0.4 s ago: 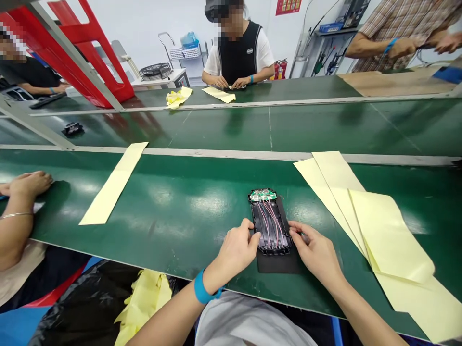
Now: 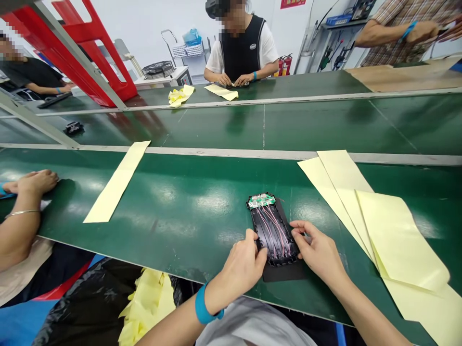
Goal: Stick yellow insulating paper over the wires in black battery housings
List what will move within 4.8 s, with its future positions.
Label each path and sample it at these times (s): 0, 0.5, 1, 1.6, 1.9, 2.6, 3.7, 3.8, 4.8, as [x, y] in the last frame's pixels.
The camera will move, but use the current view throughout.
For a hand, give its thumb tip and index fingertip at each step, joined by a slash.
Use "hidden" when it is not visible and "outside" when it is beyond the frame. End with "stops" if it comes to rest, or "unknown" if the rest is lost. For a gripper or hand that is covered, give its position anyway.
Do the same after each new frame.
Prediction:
black battery housing with wires and green circuit board: [272, 232] [274, 228] [275, 231] [288, 230] stops
folded yellow backing sheet: [398, 240] [398, 240] [398, 240] [404, 234] outside [381, 290] [360, 291] [359, 294] [356, 282]
small yellow insulating patch with black underside: hidden hidden hidden hidden hidden hidden [380, 243] [384, 243] [420, 253]
left hand: [263, 249]/[260, 241] [251, 207]/[248, 200] [262, 205]/[261, 199] [288, 233]/[289, 230] [332, 219]/[329, 215] [359, 238]/[334, 253] [374, 255]/[365, 256] [375, 254]/[363, 255] [362, 242]/[348, 240]
right hand: [294, 229]/[289, 225] [365, 235]/[355, 233] [363, 223]/[354, 224] [429, 199]/[427, 203] outside [424, 238]/[417, 244] [400, 241]/[388, 252] [406, 241]/[392, 252] outside/[446, 262]

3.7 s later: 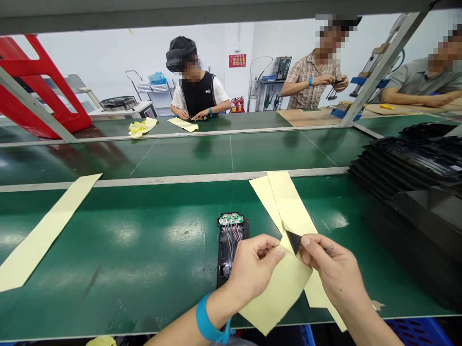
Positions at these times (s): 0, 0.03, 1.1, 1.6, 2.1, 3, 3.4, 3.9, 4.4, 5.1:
folded yellow backing sheet: [278, 286] [277, 289] [282, 282] [303, 267] [295, 262] stops
small yellow insulating patch with black underside: [293, 241] [295, 241] [314, 243] [309, 229] [305, 220] stops
left hand: [286, 252]/[284, 255] [286, 252]/[283, 255] [284, 244]/[278, 244] [288, 243]/[287, 236] [224, 245]/[228, 243] [232, 250]/[234, 250] [232, 271]/[234, 252] [237, 292]/[237, 255] [237, 290]/[244, 259] [237, 289]/[239, 262]
right hand: [301, 237]/[300, 248] [303, 236]/[302, 247] [339, 244]/[325, 246] unknown

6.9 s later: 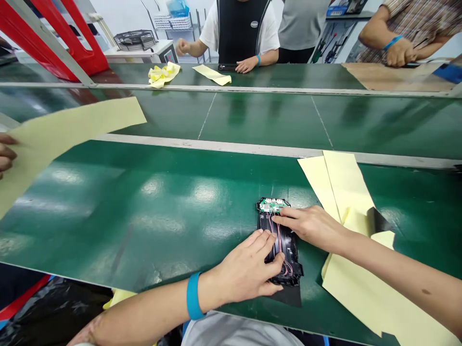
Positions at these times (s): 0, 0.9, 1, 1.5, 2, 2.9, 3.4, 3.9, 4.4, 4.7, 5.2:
black battery housing with wires and green circuit board: [278, 241] [278, 243] [278, 243] [278, 240] [280, 242] [279, 227] [282, 207] [281, 209] [280, 216] [261, 237] [259, 240]
folded yellow backing sheet: [359, 273] [359, 273] [359, 273] [359, 273] [359, 273] [359, 273] [328, 292] [326, 285] [317, 284] [345, 262] [345, 262]
small yellow insulating patch with black underside: [379, 222] [379, 222] [379, 222] [379, 222] [379, 222] [379, 222] [337, 238] [372, 230] [344, 290] [338, 230] [264, 252]
left hand: [284, 291]/[283, 255] [283, 291]/[283, 257] [283, 291]/[283, 257] [284, 289]/[284, 257] [284, 289]/[284, 257] [285, 266]/[287, 243] [313, 267]/[291, 219] [310, 268]/[291, 221] [304, 259]/[289, 228] [271, 283]/[268, 253] [269, 288]/[268, 260]
right hand: [293, 219]/[275, 221] [287, 226]/[275, 222] [287, 218]/[275, 215] [281, 210]/[275, 207] [289, 227]/[269, 227] [410, 213]/[394, 202] [354, 234]/[334, 235] [387, 213]/[384, 212] [336, 268]/[334, 271] [339, 220]/[336, 220] [263, 237]/[265, 238]

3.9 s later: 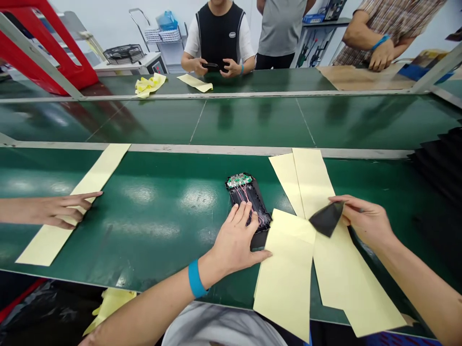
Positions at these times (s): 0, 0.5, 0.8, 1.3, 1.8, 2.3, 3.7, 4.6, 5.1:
black battery housing with wires and green circuit board: [248, 204] [246, 210] [227, 230] stops
folded yellow backing sheet: [286, 270] [278, 270] [301, 248] stops
small yellow insulating patch with black underside: [326, 218] [289, 271] [293, 219] [223, 243] [226, 230] [226, 230] [229, 232] [230, 227] [228, 231]
left hand: [270, 256]/[257, 215] [263, 247]/[254, 221] [232, 270]/[233, 244] [231, 275]/[233, 251] stops
right hand: [336, 202]/[335, 200] [280, 250]/[284, 255] [291, 210]/[293, 210] [221, 229]/[228, 230] [220, 217]/[227, 222] [222, 217]/[231, 223] [226, 215]/[235, 217] [233, 224]/[230, 225] [230, 227]/[231, 228]

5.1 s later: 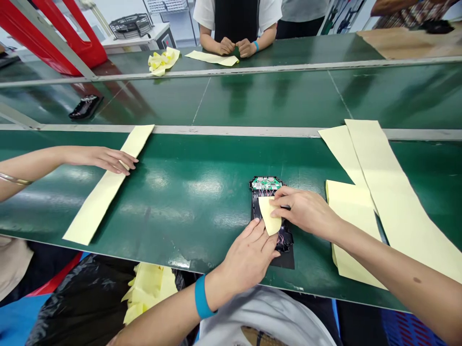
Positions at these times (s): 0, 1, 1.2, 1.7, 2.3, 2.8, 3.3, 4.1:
left hand: [280, 255]/[279, 234] [279, 254]/[279, 233] [279, 254]/[278, 234] [281, 253]/[279, 236] [281, 253]/[279, 234] [278, 253]/[280, 235] [275, 254]/[278, 246] [268, 241]/[271, 236]
right hand: [273, 210]/[272, 211] [273, 214]/[278, 212] [273, 212]/[280, 211] [280, 230]/[275, 216] [272, 217]/[268, 221] [273, 220]/[264, 218] [270, 224]/[264, 220] [285, 224]/[270, 220]

